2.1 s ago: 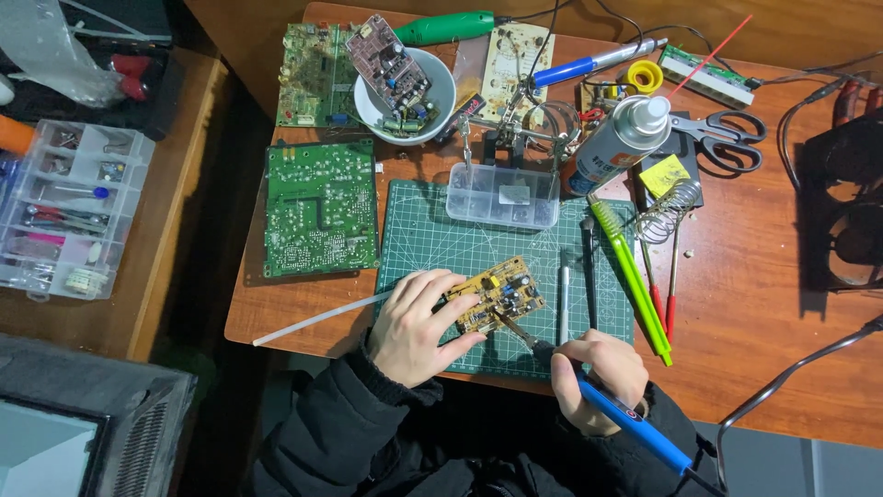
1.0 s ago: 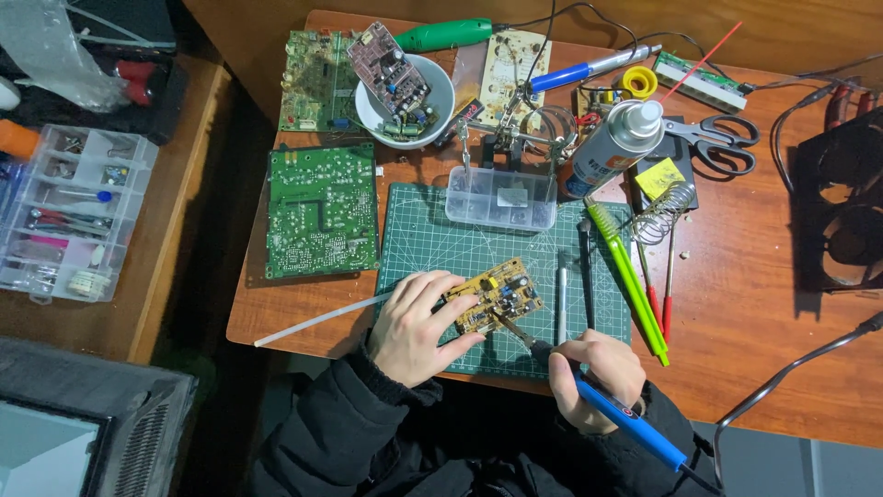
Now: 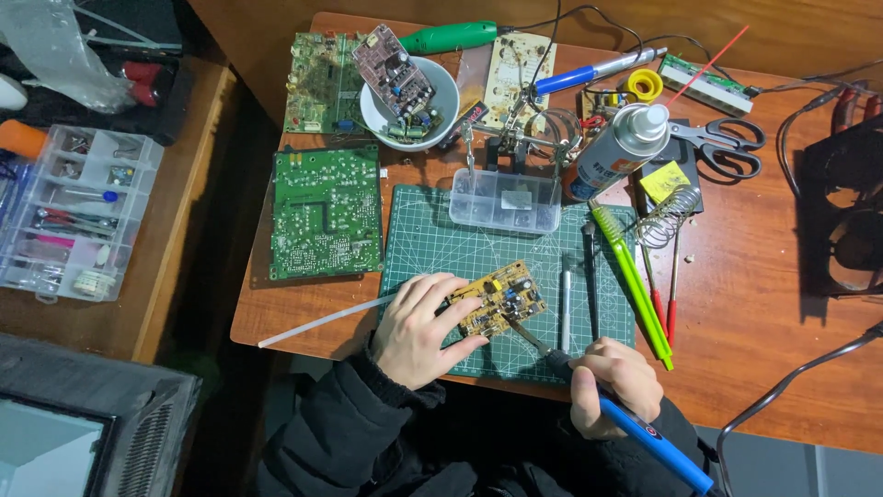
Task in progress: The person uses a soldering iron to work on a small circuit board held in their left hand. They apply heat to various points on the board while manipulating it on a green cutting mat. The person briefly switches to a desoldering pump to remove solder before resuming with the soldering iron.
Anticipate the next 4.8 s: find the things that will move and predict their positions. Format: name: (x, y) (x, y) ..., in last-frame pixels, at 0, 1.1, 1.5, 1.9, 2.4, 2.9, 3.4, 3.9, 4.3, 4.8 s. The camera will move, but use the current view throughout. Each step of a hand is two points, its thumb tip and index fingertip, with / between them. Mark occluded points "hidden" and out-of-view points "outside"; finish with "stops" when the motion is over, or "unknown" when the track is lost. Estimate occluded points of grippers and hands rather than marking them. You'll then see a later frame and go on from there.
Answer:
right hand: (580, 368)/(574, 368) (594, 372)/(584, 375) (598, 373)/(590, 377) (601, 375)/(592, 372) (585, 370)/(576, 372) (565, 366)/(559, 365) (579, 372)/(571, 372) (587, 371)/(580, 377) (577, 366)/(570, 374) (580, 370)/(571, 372)

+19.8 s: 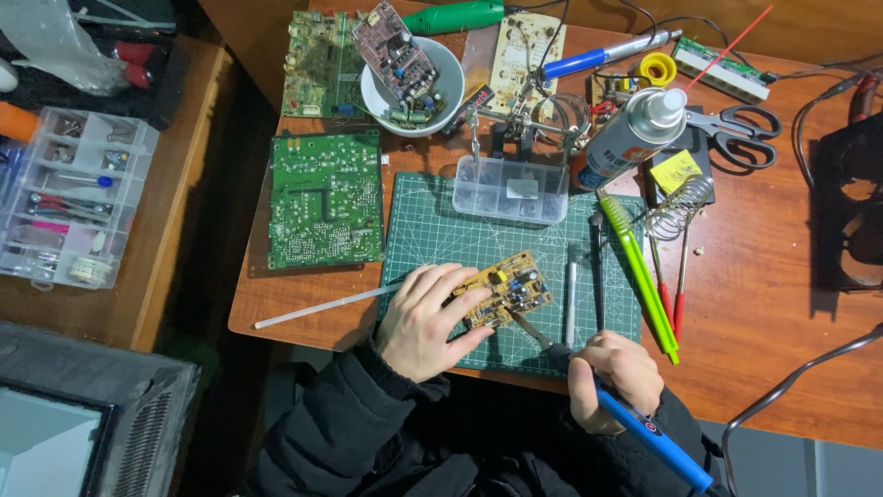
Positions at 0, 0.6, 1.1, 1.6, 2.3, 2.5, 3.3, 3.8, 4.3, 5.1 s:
right hand: (576, 360)/(578, 364) (576, 359)/(577, 365) (574, 358)/(577, 365) (576, 359)/(577, 365) (566, 353)/(572, 363) (566, 354)/(572, 364) (560, 352)/(565, 358) stops

